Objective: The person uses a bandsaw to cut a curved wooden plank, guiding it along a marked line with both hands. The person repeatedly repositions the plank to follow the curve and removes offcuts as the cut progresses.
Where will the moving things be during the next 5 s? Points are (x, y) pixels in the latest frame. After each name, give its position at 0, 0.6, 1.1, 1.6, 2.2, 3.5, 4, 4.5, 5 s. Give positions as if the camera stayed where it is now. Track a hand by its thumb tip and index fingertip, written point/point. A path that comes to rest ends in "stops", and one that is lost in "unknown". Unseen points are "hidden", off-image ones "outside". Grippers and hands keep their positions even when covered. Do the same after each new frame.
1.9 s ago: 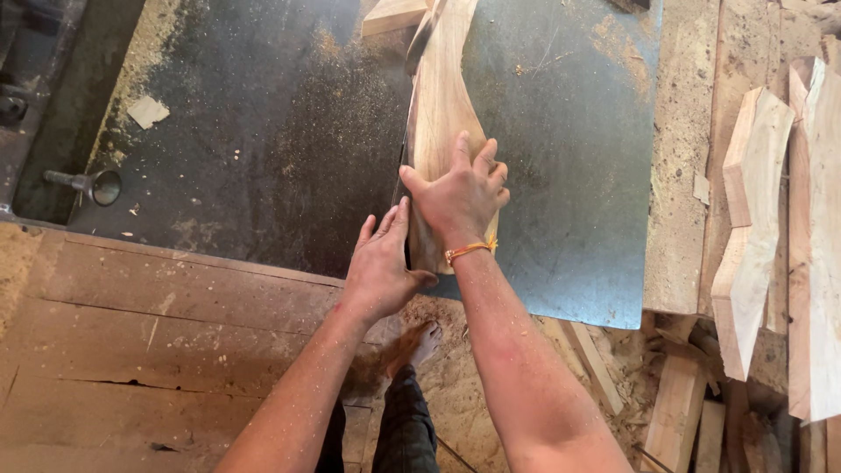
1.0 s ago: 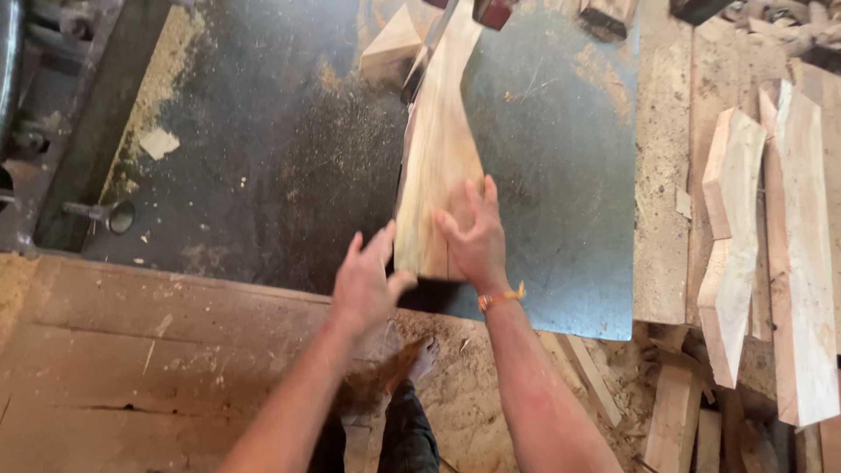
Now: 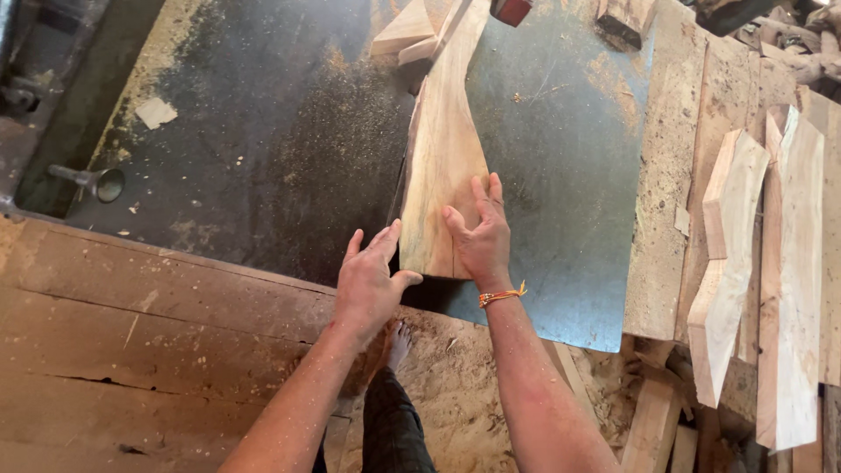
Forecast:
curved wooden plank: (443, 138) (433, 126) (429, 130) (428, 108) (435, 107) (417, 92) (420, 85) (423, 80) (420, 113)
left hand: (414, 272)/(389, 216) (394, 278)/(368, 212) (383, 284)/(358, 212) (377, 268)/(352, 193) (380, 251)/(355, 174) (343, 223)/(325, 146) (343, 206)/(325, 130) (344, 200)/(325, 131) (350, 246)/(322, 180)
right hand: (443, 205)/(472, 174) (431, 203)/(467, 174) (426, 202)/(467, 173) (424, 183)/(466, 158) (432, 169)/(474, 145) (419, 150)/(459, 133) (425, 139)/(457, 120) (429, 131)/(458, 113) (424, 175)/(453, 149)

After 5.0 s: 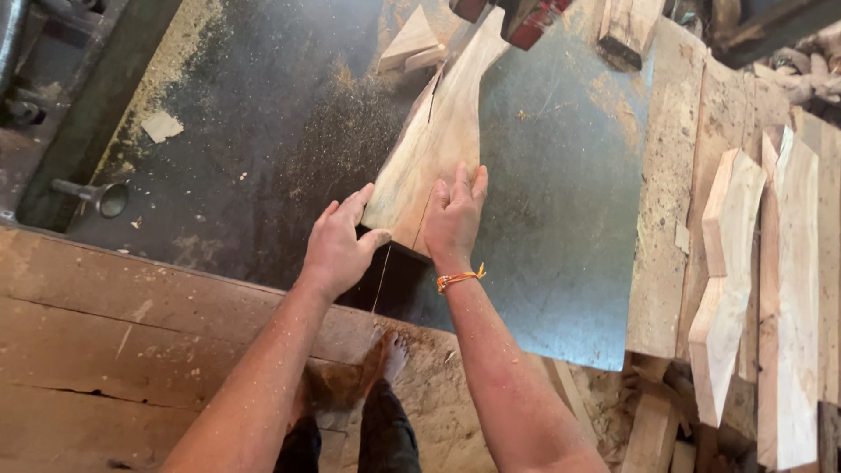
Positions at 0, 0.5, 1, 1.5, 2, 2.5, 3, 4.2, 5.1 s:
curved wooden plank: (442, 137) (437, 150) (439, 188) (453, 230) (473, 224) (474, 203) (453, 229) (393, 214) (388, 201)
left hand: (386, 235)/(367, 185) (384, 268)/(368, 218) (380, 315)/(369, 268) (377, 304)/(334, 254) (404, 314)/(369, 229) (384, 270)/(386, 218) (383, 212)/(350, 170) (371, 141)/(347, 100) (367, 124)/(344, 87)
right hand: (442, 183)/(463, 164) (440, 210)/(462, 187) (443, 253)/(466, 228) (489, 294)/(496, 275) (555, 236)/(585, 194) (567, 213)/(585, 160) (536, 342)/(554, 295) (322, 366)/(395, 335) (327, 343)/(398, 321)

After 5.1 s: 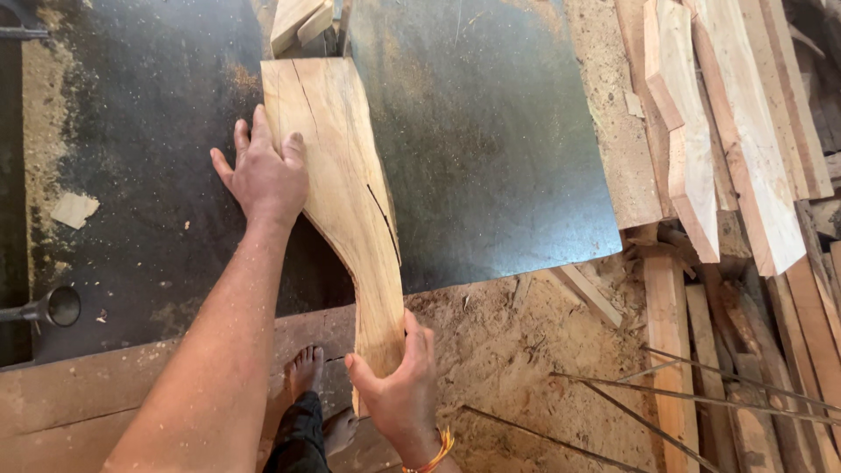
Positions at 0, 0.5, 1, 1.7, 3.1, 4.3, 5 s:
curved wooden plank: (348, 204) (352, 197) (353, 196) (352, 188) (360, 168) (352, 156) (347, 140)
left hand: (294, 138)/(254, 109) (295, 135)/(255, 108) (305, 140)/(253, 109) (303, 135)/(257, 110) (317, 139)/(263, 113) (308, 125)/(259, 96) (306, 109)/(254, 80)
right hand: (351, 359)/(405, 310) (360, 351)/(415, 304) (364, 347)/(419, 302) (367, 338)/(422, 294) (385, 321)/(437, 275) (369, 308)/(423, 265) (363, 289)/(417, 246)

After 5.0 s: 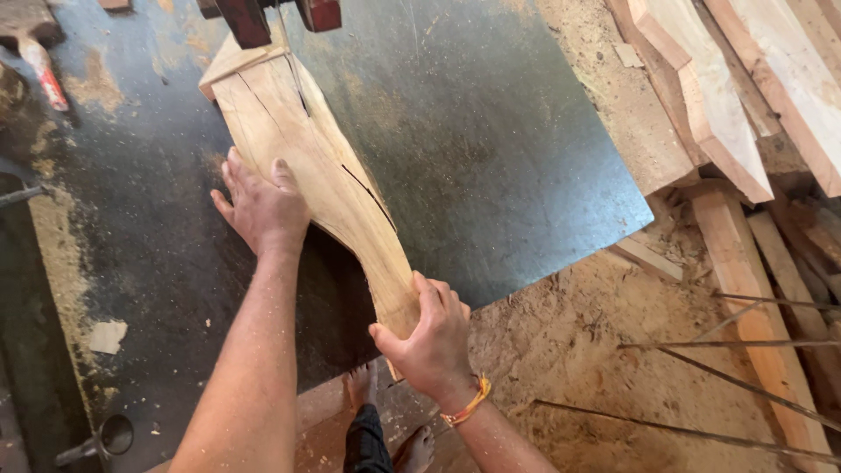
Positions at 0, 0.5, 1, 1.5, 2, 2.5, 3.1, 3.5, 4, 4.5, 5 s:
curved wooden plank: (323, 187) (320, 176) (321, 170) (318, 164) (324, 179) (324, 177) (321, 168) (319, 163) (318, 165) (314, 162) (311, 158)
left hand: (280, 167)/(225, 155) (276, 157)/(223, 145) (273, 148)/(220, 136) (268, 143)/(217, 130) (279, 159)/(224, 148) (282, 159)/(227, 151) (276, 148)/(222, 139) (273, 145)/(219, 135) (269, 143)/(217, 131) (265, 137)/(213, 123) (261, 132)/(211, 116)
right hand: (375, 329)/(417, 272) (373, 318)/(416, 264) (367, 309)/(411, 257) (360, 304)/(403, 250) (385, 324)/(424, 263) (391, 317)/(428, 260) (383, 305)/(420, 250) (376, 303)/(416, 248) (363, 306)/(407, 251) (352, 303)/(399, 252) (342, 300)/(391, 249)

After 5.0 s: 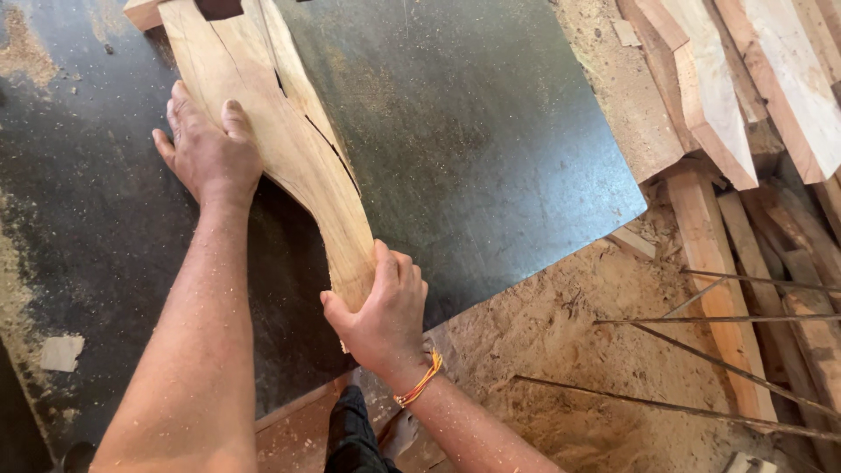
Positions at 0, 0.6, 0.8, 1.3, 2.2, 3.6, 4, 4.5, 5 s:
curved wooden plank: (289, 139) (290, 149) (293, 158) (289, 149) (281, 135) (288, 158) (279, 144) (271, 132) (267, 129)
left hand: (230, 108)/(169, 88) (237, 124)/(174, 102) (249, 139)/(183, 121) (232, 124)/(173, 102) (220, 103)/(168, 77) (397, 244)/(290, 208) (369, 239)/(268, 193) (350, 232)/(250, 181) (341, 230)/(243, 174)
right hand: (329, 298)/(381, 241) (337, 309)/(389, 247) (356, 314)/(401, 251) (330, 307)/(382, 251) (307, 290)/(364, 237) (354, 321)/(402, 250) (322, 310)/(374, 248) (297, 292)/(357, 240) (280, 290)/(349, 239)

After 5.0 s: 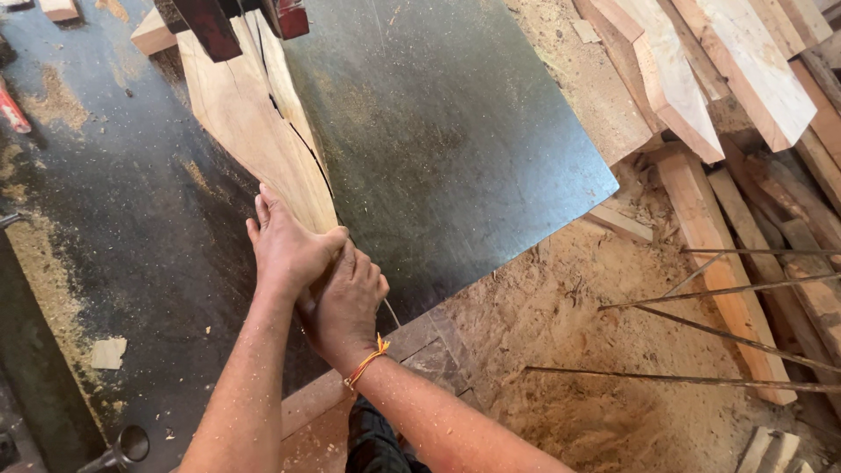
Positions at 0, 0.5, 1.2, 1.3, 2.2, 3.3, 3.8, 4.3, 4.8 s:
curved wooden plank: (272, 148) (269, 146) (265, 144) (265, 144) (260, 139) (263, 142) (253, 154) (247, 187) (264, 199)
long thin wooden offcut: hidden hidden hidden hidden hidden (288, 100) (288, 100) (302, 111) (544, 97)
left hand: (342, 231)/(254, 189) (333, 233)/(248, 183) (326, 229)/(241, 179) (324, 230)/(241, 179) (316, 227)/(235, 171) (312, 228)/(235, 169) (301, 239)/(225, 179) (305, 270)/(226, 221) (347, 268)/(274, 248)
right hand: (293, 285)/(349, 237) (280, 281)/(338, 240) (271, 275)/(328, 238) (269, 274)/(326, 237) (259, 272)/(319, 232) (257, 275)/(314, 233) (277, 287)/(310, 256) (317, 180)/(328, 184) (487, 202)/(502, 202)

